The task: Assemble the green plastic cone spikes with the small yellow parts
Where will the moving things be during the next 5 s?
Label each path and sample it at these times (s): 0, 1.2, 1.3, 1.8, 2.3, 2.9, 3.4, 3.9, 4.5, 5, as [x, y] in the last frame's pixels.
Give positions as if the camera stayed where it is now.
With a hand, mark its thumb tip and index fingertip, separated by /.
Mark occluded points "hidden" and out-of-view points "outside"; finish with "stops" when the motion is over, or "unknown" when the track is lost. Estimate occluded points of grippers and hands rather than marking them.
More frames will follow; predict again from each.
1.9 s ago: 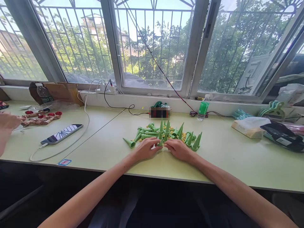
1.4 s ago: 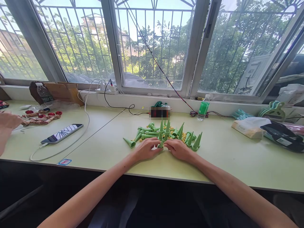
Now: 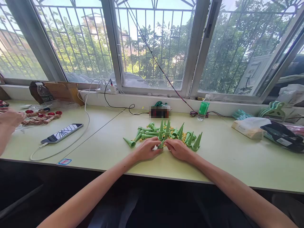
right hand: [166, 144]/[165, 148] [165, 144]/[164, 147] [165, 144]/[163, 145] [165, 144]/[162, 140] [165, 145]/[162, 144] [166, 145]/[164, 148] [165, 145]/[164, 147] [165, 145]/[165, 148] stops

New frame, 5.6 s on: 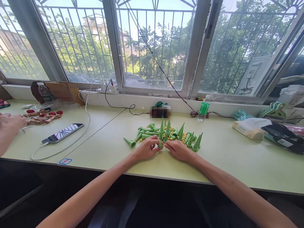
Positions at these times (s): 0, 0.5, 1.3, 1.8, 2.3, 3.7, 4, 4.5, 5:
right hand: [165, 145]/[167, 150] [165, 146]/[167, 150] [165, 148]/[165, 148] [165, 146]/[162, 143] stops

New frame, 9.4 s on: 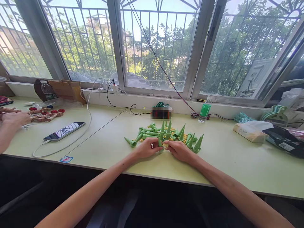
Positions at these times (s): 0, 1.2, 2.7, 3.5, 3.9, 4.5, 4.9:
right hand: [166, 147]/[162, 144] [166, 147]/[164, 149] [166, 147]/[165, 150] [166, 147]/[165, 150] [165, 147]/[165, 150] [166, 147]/[168, 152] [166, 147]/[171, 153]

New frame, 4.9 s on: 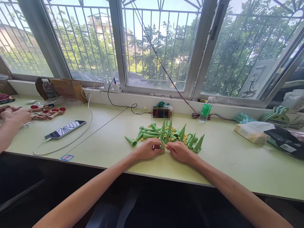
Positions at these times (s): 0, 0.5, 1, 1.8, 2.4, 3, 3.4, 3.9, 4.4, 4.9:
right hand: [167, 146]/[171, 153] [166, 145]/[165, 147] [167, 146]/[163, 141] [166, 147]/[163, 145] [166, 147]/[163, 145] [167, 147]/[163, 145] [167, 147]/[164, 147] [167, 147]/[164, 148] [167, 148]/[164, 148] [167, 147]/[166, 150]

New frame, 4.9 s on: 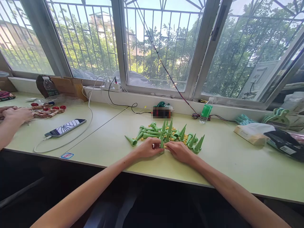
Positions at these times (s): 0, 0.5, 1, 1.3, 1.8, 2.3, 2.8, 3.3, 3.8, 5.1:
right hand: [167, 147]/[166, 150] [167, 148]/[169, 152] [166, 146]/[165, 147] [166, 146]/[164, 142] [167, 146]/[165, 147] [167, 145]/[166, 148] [167, 144]/[171, 152] [166, 145]/[164, 143] stops

